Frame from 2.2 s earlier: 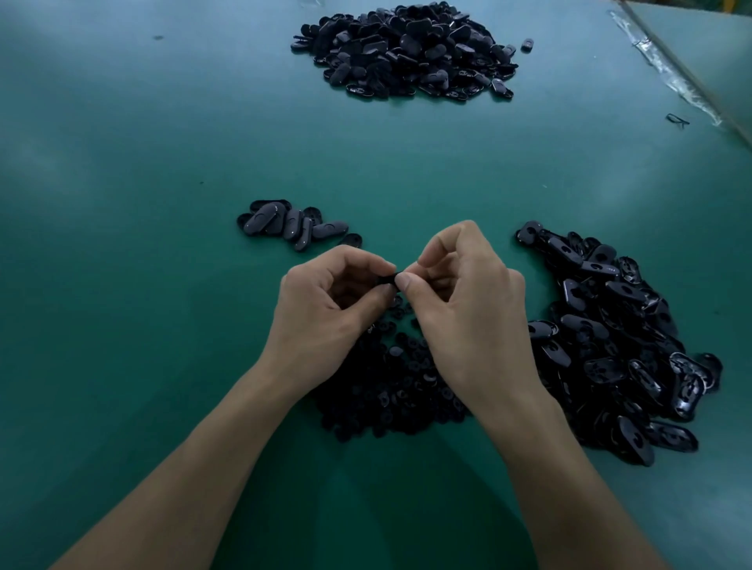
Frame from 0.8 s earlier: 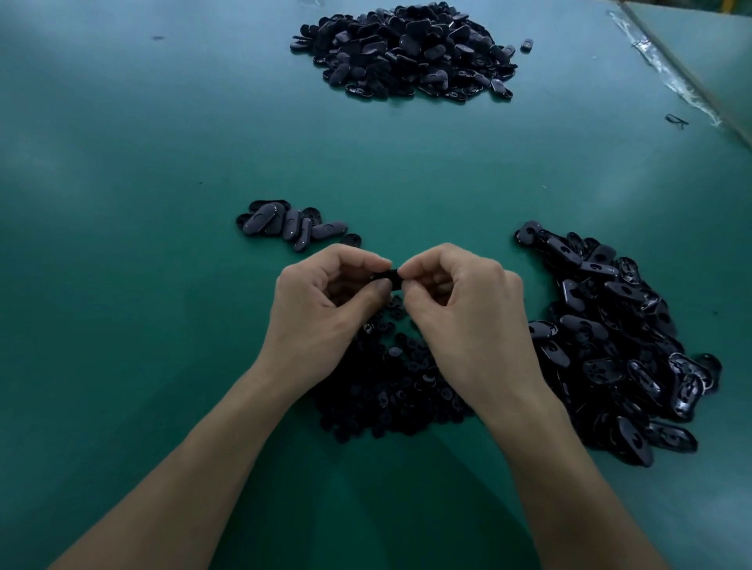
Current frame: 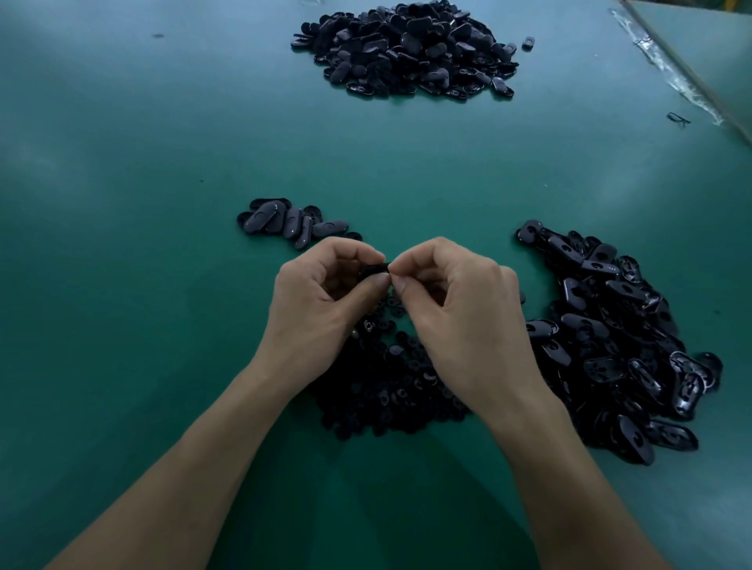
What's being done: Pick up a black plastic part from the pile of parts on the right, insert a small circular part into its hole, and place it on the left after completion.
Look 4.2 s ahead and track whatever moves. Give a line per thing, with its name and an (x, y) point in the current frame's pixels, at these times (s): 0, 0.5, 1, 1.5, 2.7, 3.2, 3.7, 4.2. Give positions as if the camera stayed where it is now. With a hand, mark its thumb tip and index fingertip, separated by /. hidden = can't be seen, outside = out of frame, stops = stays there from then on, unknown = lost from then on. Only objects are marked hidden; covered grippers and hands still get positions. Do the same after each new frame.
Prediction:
black oval plastic part: (375, 270) (389, 275) (392, 275) (388, 281) (317, 249) stops
black oval plastic part: hidden hidden hidden hidden (489, 288) (494, 280) (401, 265) (371, 256)
left hand: (388, 279)/(383, 262) (391, 284)/(384, 264) (394, 284)/(386, 259) (393, 287)/(382, 271) (309, 255)/(293, 212) (346, 251)/(344, 244) (405, 278)/(401, 258) (377, 258)/(368, 238)
right hand: (399, 275)/(390, 271) (403, 283)/(393, 267) (402, 280)/(398, 276) (401, 287)/(393, 276) (476, 282)/(482, 270) (468, 274)/(473, 271) (396, 268)/(412, 261) (376, 312)/(385, 291)

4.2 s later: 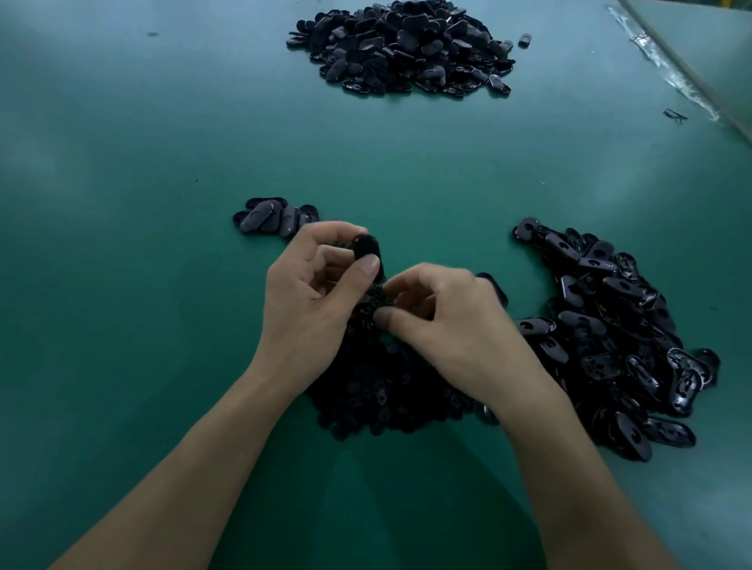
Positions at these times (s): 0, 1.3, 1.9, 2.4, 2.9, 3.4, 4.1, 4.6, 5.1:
black oval plastic part: (368, 255) (363, 258) (370, 266) (378, 271) (380, 273) (389, 273) (396, 273) (367, 259) (371, 268)
left hand: (374, 257)/(365, 237) (358, 247)/(348, 246) (374, 263)/(362, 247) (382, 271)/(376, 260) (386, 275)/(386, 260) (377, 266)/(384, 252) (411, 289)/(399, 245) (370, 255)/(362, 259) (376, 263)/(364, 250)
right hand: (374, 311)/(383, 290) (399, 276)/(380, 262) (395, 274)/(380, 266) (398, 279)/(387, 272) (398, 275)/(388, 273) (411, 267)/(397, 251) (411, 258)/(389, 248) (415, 259)/(398, 241) (419, 253)/(406, 236)

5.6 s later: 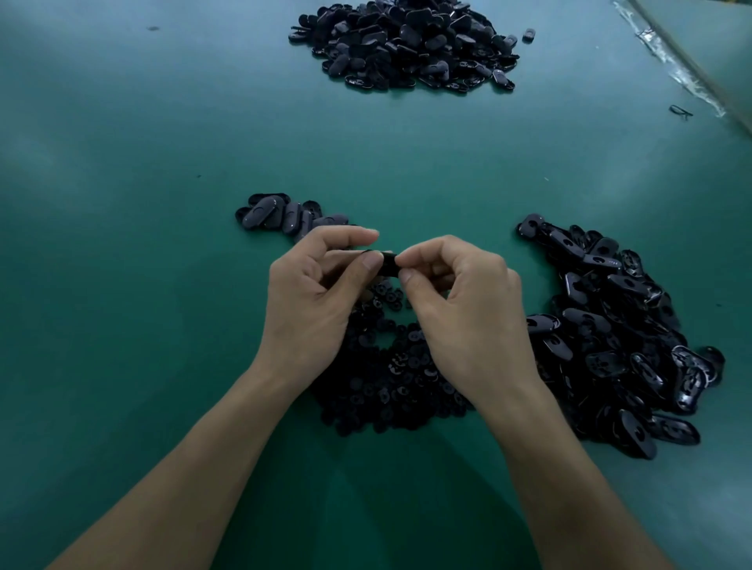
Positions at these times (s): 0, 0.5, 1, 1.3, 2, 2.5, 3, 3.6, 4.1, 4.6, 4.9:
left hand: (375, 256)/(374, 241) (389, 272)/(386, 254) (390, 276)/(387, 259) (391, 276)/(388, 261) (390, 274)/(384, 260) (391, 275)/(382, 259) (394, 277)/(387, 258) (394, 284)/(391, 261) (392, 274)/(387, 253) (398, 285)/(386, 247) (391, 281)/(378, 245)
right hand: (404, 265)/(393, 264) (405, 269)/(390, 265) (400, 267)/(399, 263) (403, 267)/(404, 269) (403, 266)/(401, 270) (401, 264)/(403, 269) (399, 264)/(410, 273) (403, 268)/(413, 278) (402, 275)/(394, 278) (405, 273)/(394, 260) (401, 276)/(393, 262)

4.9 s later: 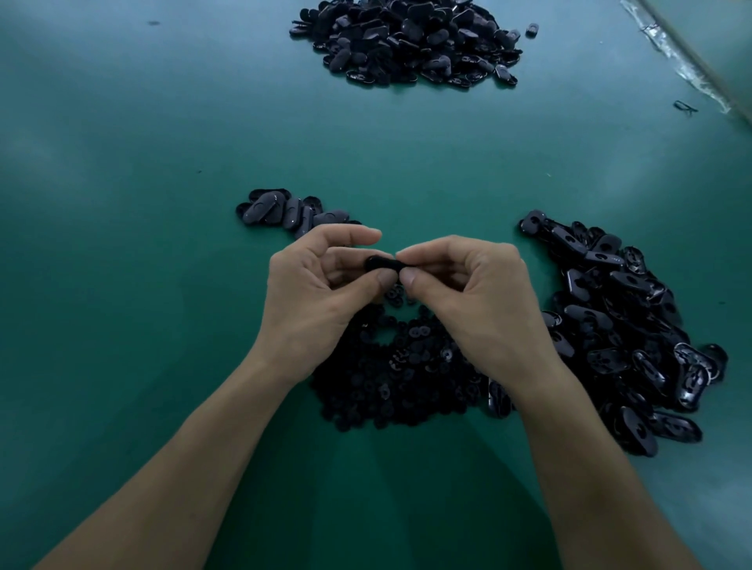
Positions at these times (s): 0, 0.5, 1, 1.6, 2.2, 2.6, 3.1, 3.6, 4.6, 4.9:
black oval plastic part: (387, 264) (373, 256) (382, 258) (386, 256) (387, 263) (389, 267) (386, 269) (321, 220) (283, 228) (283, 228)
black oval plastic part: hidden hidden hidden hidden hidden hidden hidden (491, 277) (414, 265) (382, 256)
left hand: (392, 277)/(379, 241) (385, 265)/(371, 241) (391, 271)/(380, 248) (386, 271)/(381, 250) (391, 270)/(380, 246) (393, 278)/(386, 249) (390, 277)/(381, 247) (320, 232)/(318, 208) (386, 251)/(391, 250) (381, 258)/(383, 241)
right hand: (402, 272)/(394, 258) (394, 267)/(390, 252) (398, 265)/(393, 265) (396, 261)/(395, 263) (400, 268)/(390, 242) (403, 275)/(394, 264) (400, 274)/(391, 263) (488, 272)/(492, 243) (391, 262)/(407, 258) (389, 267)/(389, 250)

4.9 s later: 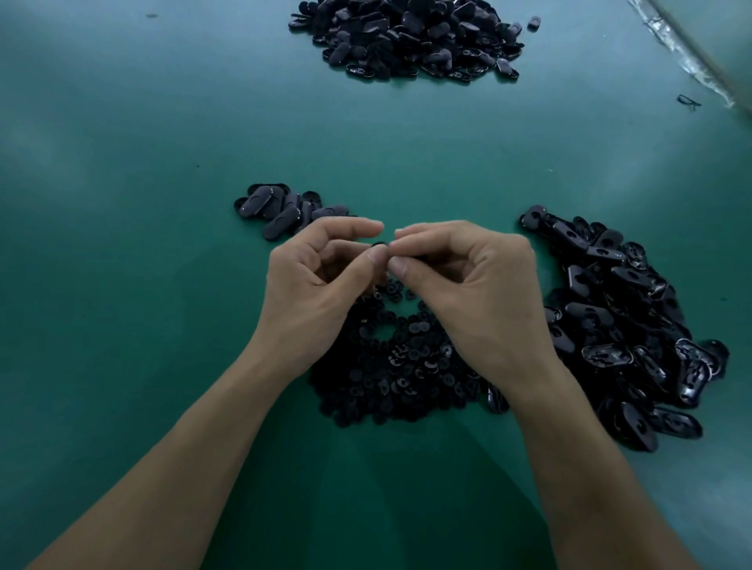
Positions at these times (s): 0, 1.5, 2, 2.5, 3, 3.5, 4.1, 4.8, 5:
small black round insert: hidden hidden (379, 275) (396, 260) (392, 263) hidden hidden hidden hidden
left hand: (381, 253)/(383, 236) (362, 238)/(365, 225) (361, 240)/(358, 229) (387, 264)/(386, 239) (389, 267)/(387, 250) stops
right hand: (389, 262)/(388, 245) (381, 305)/(399, 303) (384, 270)/(393, 276) (400, 262)/(396, 253) (396, 261)/(389, 251) (403, 262)/(391, 259) (405, 263)/(395, 255) (399, 263)/(393, 258) (399, 265)/(391, 260)

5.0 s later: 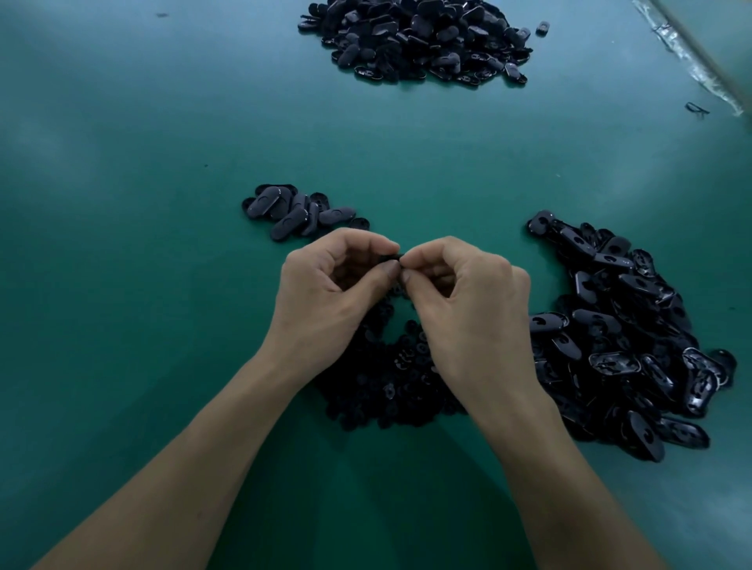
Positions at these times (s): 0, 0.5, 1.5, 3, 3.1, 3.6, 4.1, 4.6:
black oval plastic part: (389, 259) (379, 254) (398, 267) (398, 266) (399, 267) (397, 274) (393, 278) (393, 281)
left hand: (397, 266)/(398, 250) (391, 261)/(390, 243) (406, 276)/(394, 251) (388, 257)/(390, 248) (391, 257)/(392, 249) (388, 252)/(388, 249) (384, 246)/(388, 248) (384, 247)/(388, 251)
right hand: (406, 268)/(398, 263) (397, 266)/(387, 255) (412, 273)/(400, 260) (392, 280)/(393, 260) (393, 279)/(393, 263) (397, 276)/(390, 273) (433, 279)/(445, 250) (452, 277)/(458, 268)

